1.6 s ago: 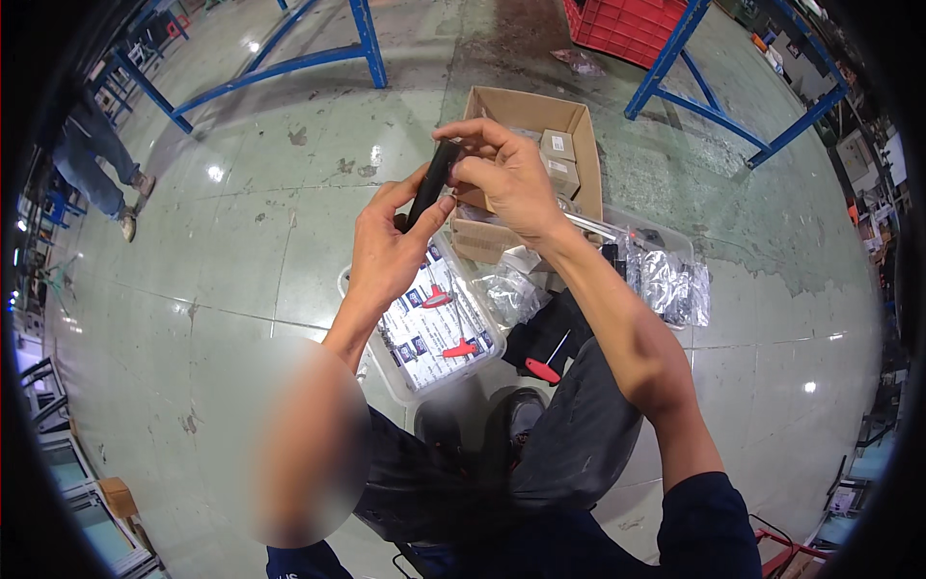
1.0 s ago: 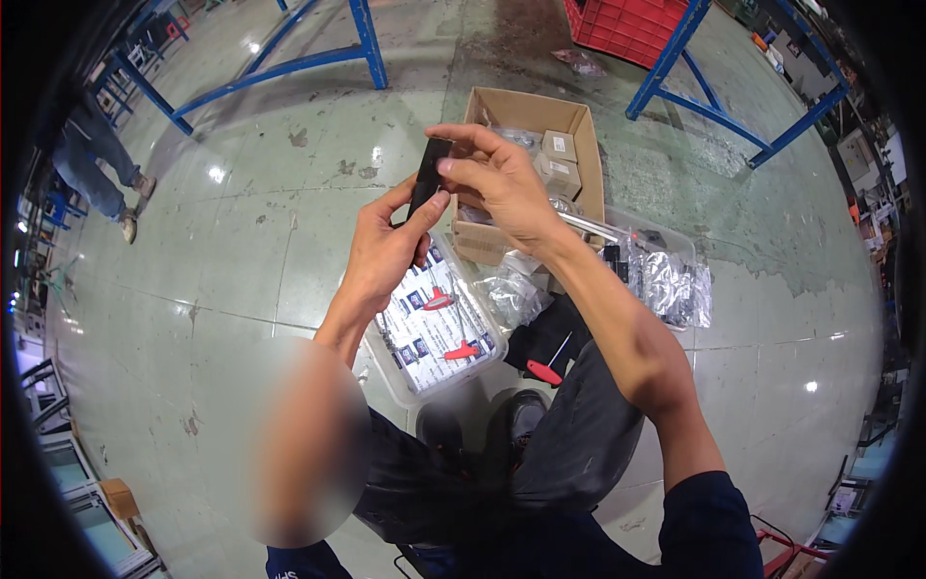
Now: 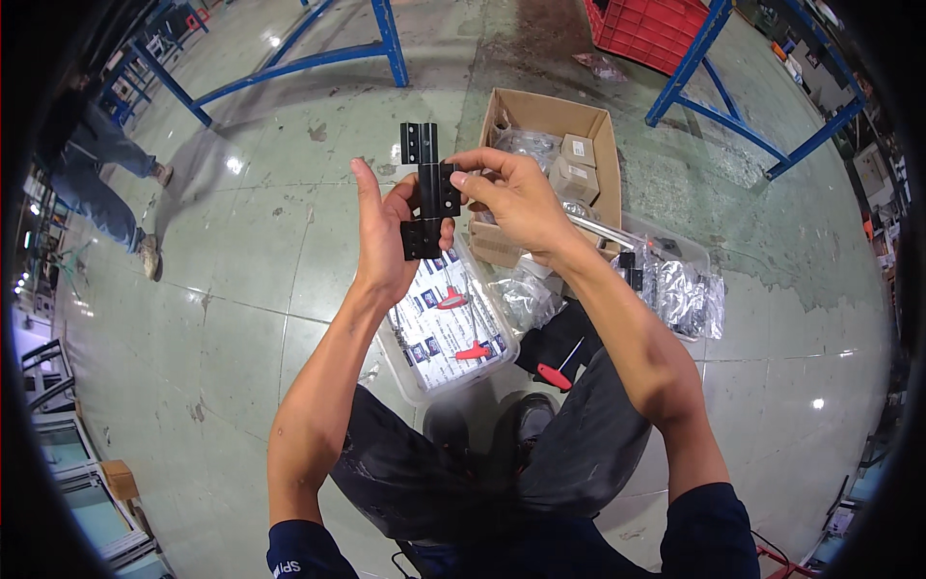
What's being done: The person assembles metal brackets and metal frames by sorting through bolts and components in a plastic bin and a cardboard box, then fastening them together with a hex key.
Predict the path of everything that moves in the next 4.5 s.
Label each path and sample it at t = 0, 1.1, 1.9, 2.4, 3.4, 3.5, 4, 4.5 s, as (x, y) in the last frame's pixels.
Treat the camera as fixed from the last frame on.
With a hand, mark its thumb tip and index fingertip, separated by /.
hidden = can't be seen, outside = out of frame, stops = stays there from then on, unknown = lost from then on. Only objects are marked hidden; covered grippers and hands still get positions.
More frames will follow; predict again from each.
black metal hinge: (428, 191) (411, 192) (412, 317) (428, 348) (445, 341) (445, 340) (448, 343) (449, 352)
red T-handle hex key: (558, 371) (558, 371) (550, 369) (566, 330) (509, 355) (519, 358) (508, 363) (490, 393)
left hand: (352, 160)/(448, 180) (386, 156)/(399, 140) (397, 295)/(394, 278) (438, 337)/(414, 305) (457, 346)/(440, 312) (455, 345)/(442, 312) (455, 347)/(447, 315) (457, 358)/(452, 326)
right hand: (452, 180)/(444, 166) (442, 243)/(447, 241) (553, 381)/(555, 360) (566, 339)/(563, 315) (509, 360)/(509, 337) (502, 359)/(502, 343) (495, 361)/(493, 351) (503, 388)/(492, 373)

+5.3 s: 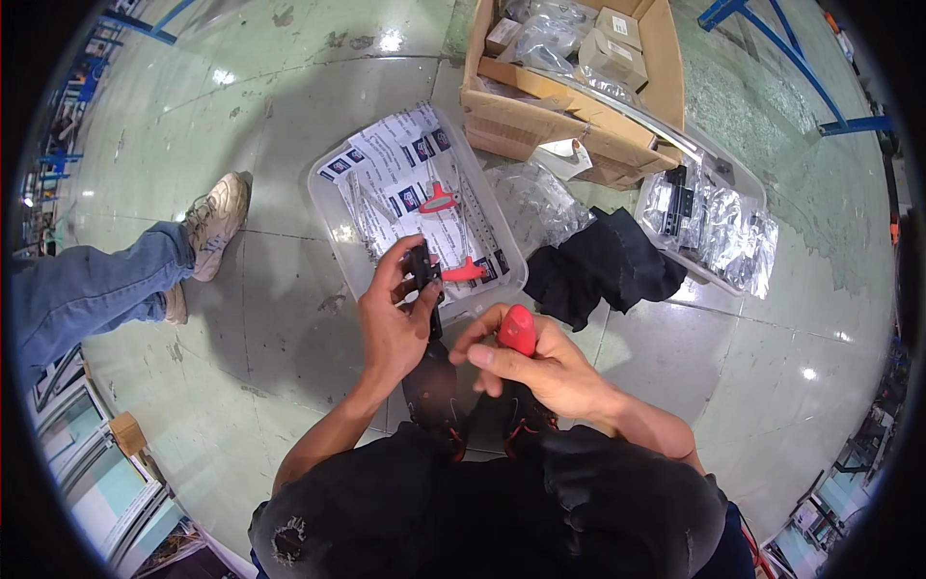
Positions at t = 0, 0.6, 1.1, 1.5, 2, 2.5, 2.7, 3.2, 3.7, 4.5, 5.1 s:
black metal hinge: (425, 284) (440, 309) (442, 330) (457, 331) (446, 329) (460, 330) (474, 351) (466, 340) (478, 342) (615, 372) (637, 259)
red T-handle hex key: (511, 330) (585, 298) stops
left hand: (434, 281)/(416, 240) (411, 273)/(412, 257) (428, 285)/(435, 295) (429, 301)/(427, 319) (431, 291)/(422, 321) (448, 294)/(440, 312) (462, 315)/(453, 323) (455, 306)/(454, 323) (464, 301)/(458, 322) (603, 371)/(589, 370) (618, 273)/(613, 268)
right hand: (480, 352)/(472, 349) (503, 311)/(504, 288) (442, 344)/(467, 331) (455, 330)/(468, 331) (443, 338)/(465, 329) (463, 336)/(488, 333) (478, 332)/(478, 353) (471, 342)/(499, 339) (485, 332)/(504, 342) (626, 373)/(621, 370) (633, 264)/(619, 258)

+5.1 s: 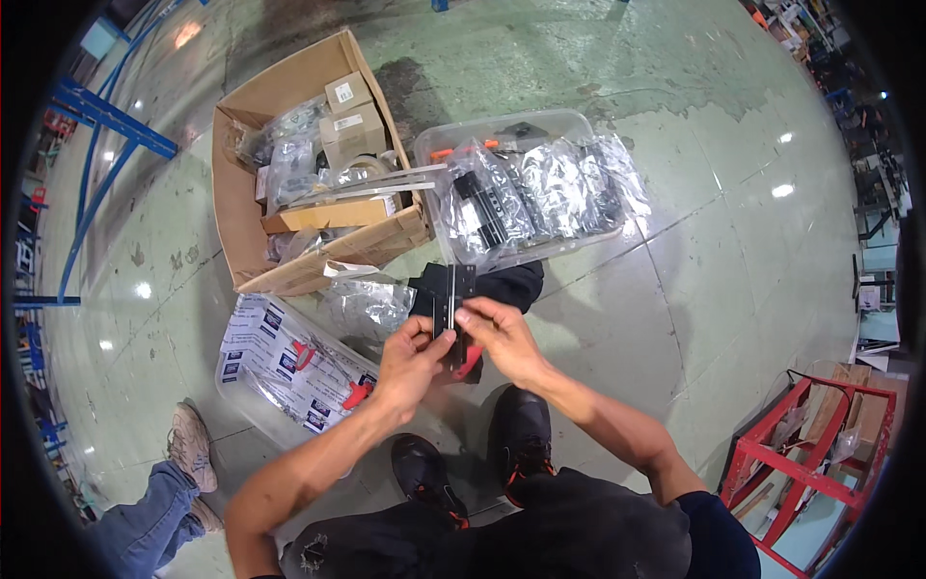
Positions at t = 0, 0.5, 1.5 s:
black metal hinge: (453, 311) (456, 220) (457, 211)
left hand: (450, 330)/(446, 327) (455, 235)/(454, 231) (460, 333)/(457, 297)
right hand: (462, 310)/(453, 310) (478, 209)/(494, 188) (564, 206)/(584, 194)

